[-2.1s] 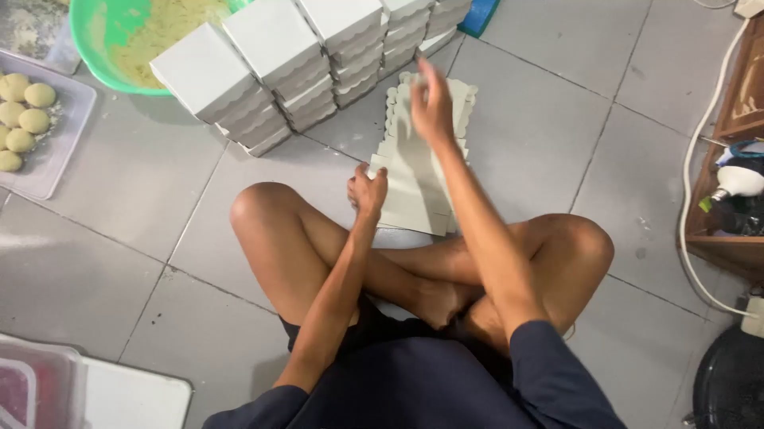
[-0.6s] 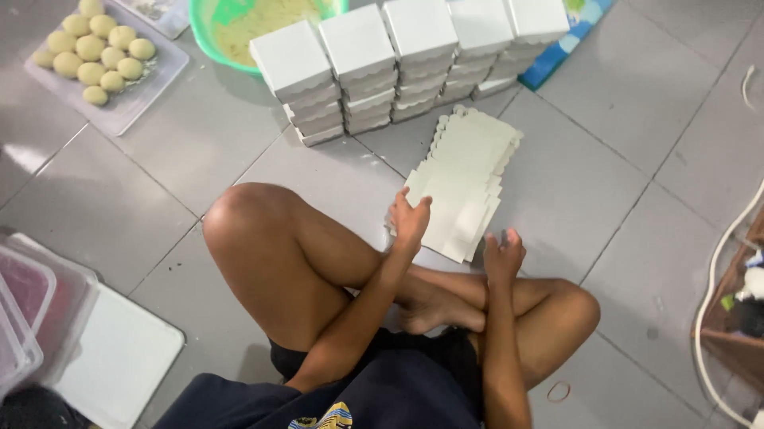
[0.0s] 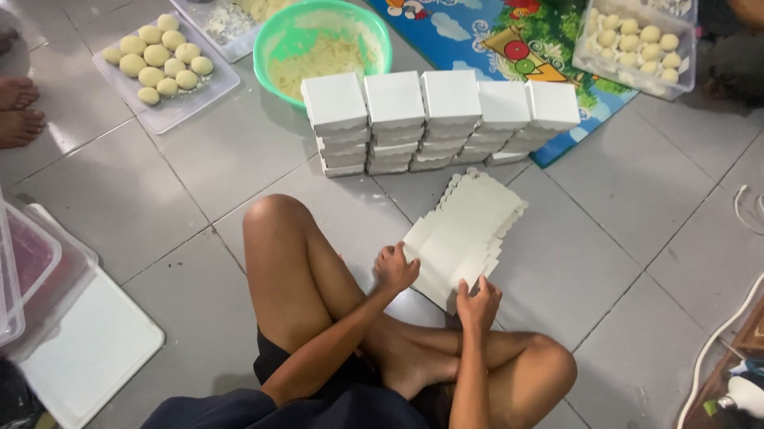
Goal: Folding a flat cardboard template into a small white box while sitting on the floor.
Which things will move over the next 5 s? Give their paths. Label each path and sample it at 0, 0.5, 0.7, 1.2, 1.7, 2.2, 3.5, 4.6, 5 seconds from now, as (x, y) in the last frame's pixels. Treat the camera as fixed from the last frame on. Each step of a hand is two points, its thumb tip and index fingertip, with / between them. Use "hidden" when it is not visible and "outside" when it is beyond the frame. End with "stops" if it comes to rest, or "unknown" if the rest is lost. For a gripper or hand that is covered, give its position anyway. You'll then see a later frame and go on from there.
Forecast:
white cardboard box template: (463, 238) (454, 212) (448, 203) (440, 196) (448, 207) (431, 202) (432, 205) (425, 199) (430, 197)
left hand: (418, 260)/(403, 243) (412, 269)/(403, 242) (409, 273)/(404, 243) (421, 278)/(413, 249) (421, 273)/(409, 252) (399, 236)/(385, 228) (431, 298)/(447, 272) (436, 282)/(444, 277) (437, 277)/(438, 272)
right hand: (460, 279)/(480, 275) (448, 280)/(468, 273) (452, 279)/(475, 273) (434, 290)/(467, 278) (461, 281)/(458, 285) (460, 285)/(454, 285) (449, 292)/(446, 283) (447, 284)/(443, 286) (446, 281)/(441, 287)

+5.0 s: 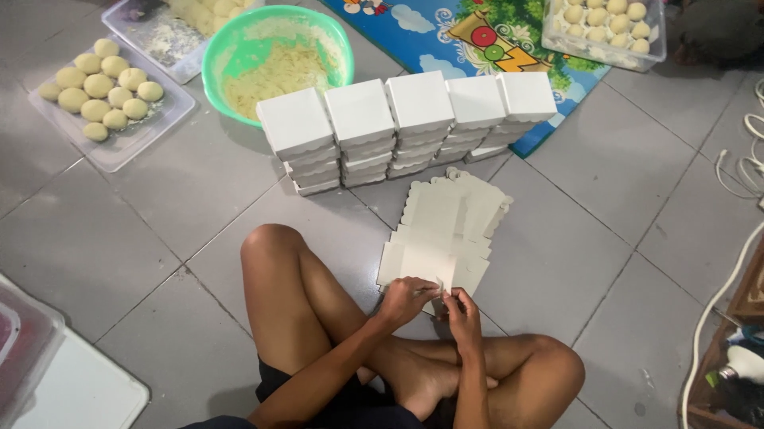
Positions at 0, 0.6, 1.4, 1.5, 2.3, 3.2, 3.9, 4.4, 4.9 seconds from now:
white cardboard box template: (426, 242) (427, 240) (425, 241) (424, 241) (424, 243) (421, 247) (408, 253) (430, 273) (388, 261)
left hand: (436, 293)/(436, 287) (436, 296)/(437, 288) (434, 288)/(435, 284) (432, 287)/(435, 283) (433, 296)/(430, 276) (431, 296)/(437, 287) (435, 302)/(436, 294) (459, 332)/(462, 329) (425, 270)/(426, 263)
right hand: (445, 295)/(441, 301) (444, 293)/(437, 299) (435, 292)/(434, 294) (436, 292)/(436, 295) (442, 296)/(438, 299) (439, 297)/(440, 296) (440, 301)/(445, 276) (501, 288)/(468, 269) (455, 267)/(473, 260)

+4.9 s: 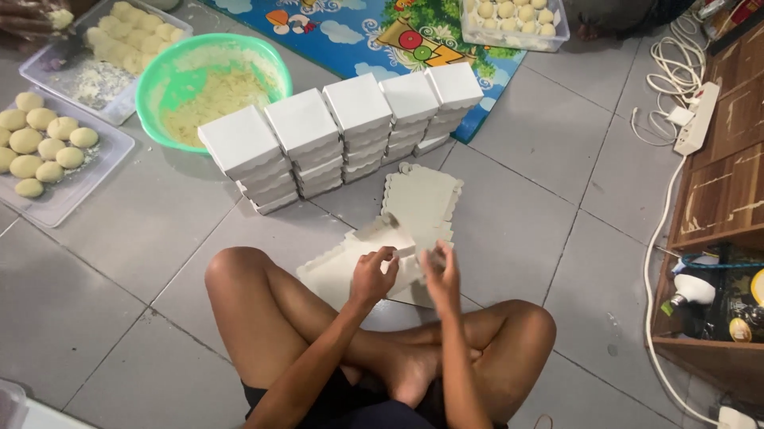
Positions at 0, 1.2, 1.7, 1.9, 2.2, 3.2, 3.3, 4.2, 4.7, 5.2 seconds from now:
white cardboard box template: (358, 260) (362, 266) (362, 264) (363, 264) (363, 263) (366, 263) (366, 263) (366, 263) (369, 264) (376, 262)
left hand: (394, 261)/(394, 254) (406, 268)/(413, 267) (409, 270)/(414, 268) (407, 265)/(409, 263) (409, 269)/(412, 266) (408, 271)/(413, 268) (409, 270)/(413, 267) (405, 268)/(407, 270) stops
right hand: (421, 251)/(437, 243) (412, 274)/(409, 276) (414, 274)/(412, 275) (410, 274)/(407, 275) (414, 274)/(411, 275) stops

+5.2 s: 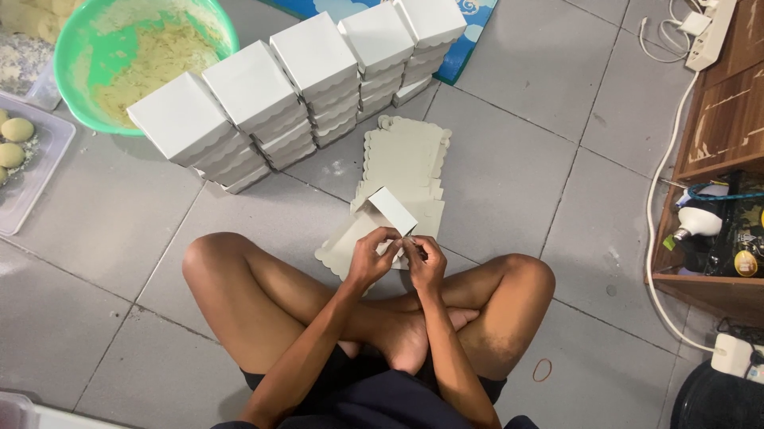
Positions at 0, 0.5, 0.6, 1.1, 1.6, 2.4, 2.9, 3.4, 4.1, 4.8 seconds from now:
white cardboard box template: (364, 234) (366, 234) (367, 234) (365, 237) (398, 226) (396, 226) (394, 229) (398, 226) (395, 227) (388, 222)
left hand: (401, 240)/(399, 241) (411, 246)/(411, 241) (413, 248)/(411, 241) (409, 250)/(418, 243) (384, 251)/(390, 268) (380, 227)/(381, 225) (378, 229)/(375, 227) (407, 247)/(397, 242) (410, 247)/(409, 245) (394, 238)/(397, 235)
right hand: (405, 240)/(407, 241) (406, 244)/(409, 247) (405, 243)/(410, 247) (424, 231)/(427, 244) (453, 233)/(441, 219) (425, 231)/(419, 221) (428, 233)/(425, 223) (427, 234)/(418, 231) (429, 237)/(418, 233) (403, 240)/(408, 250)

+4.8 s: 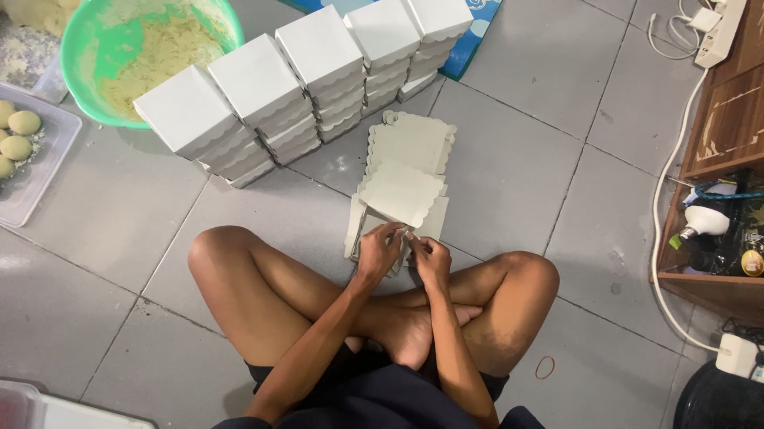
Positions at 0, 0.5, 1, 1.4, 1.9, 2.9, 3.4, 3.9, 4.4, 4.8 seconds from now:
white cardboard box template: (393, 218) (394, 219) (393, 220) (396, 220) (392, 217) (417, 224) (388, 225) (375, 234) stops
left hand: (398, 234)/(402, 231) (404, 238)/(408, 233) (400, 230)/(403, 232) (406, 235)/(407, 232) (407, 242)/(402, 228) (357, 212)/(364, 200) (407, 239)/(402, 238) (392, 236)/(387, 240) stops
right hand: (407, 237)/(411, 246) (412, 236)/(411, 247) (404, 237)/(404, 248) (399, 239)/(407, 250) (433, 226)/(405, 238) (444, 219)/(473, 211) (416, 227)/(419, 229) (405, 239)/(408, 241) (399, 237)/(398, 242) (397, 239)/(400, 239)

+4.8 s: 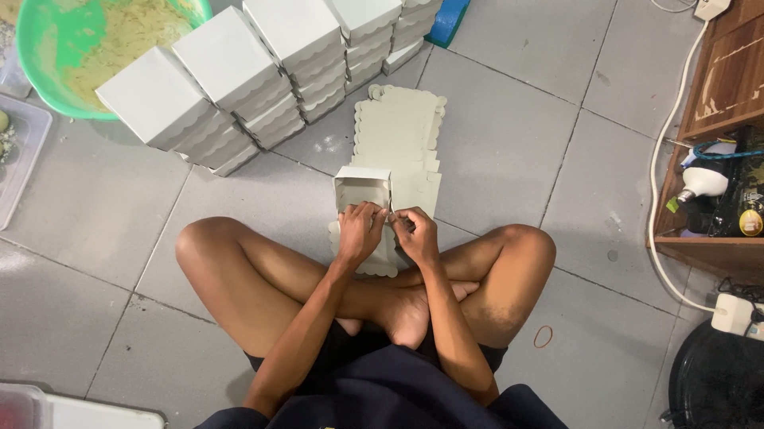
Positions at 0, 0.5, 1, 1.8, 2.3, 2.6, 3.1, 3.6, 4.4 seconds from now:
white cardboard box template: (363, 212) (365, 213) (370, 217) (371, 217) (376, 212) (400, 196) (387, 207) (386, 221) (385, 226)
left hand: (386, 211)/(381, 220) (385, 211)/(382, 219) (388, 223)/(391, 215) (385, 222)/(393, 216) (396, 226)/(391, 212) (381, 226)/(389, 234) (356, 202)/(354, 189) (362, 206)/(369, 176) (362, 204)/(378, 208)
right hand: (390, 218)/(393, 218) (390, 213)/(393, 216) (392, 216)/(398, 222) (390, 221)/(395, 223) (398, 214)/(404, 212) (425, 206)/(414, 204) (412, 205)/(425, 184) (422, 202)/(432, 188) (424, 204)/(427, 191)

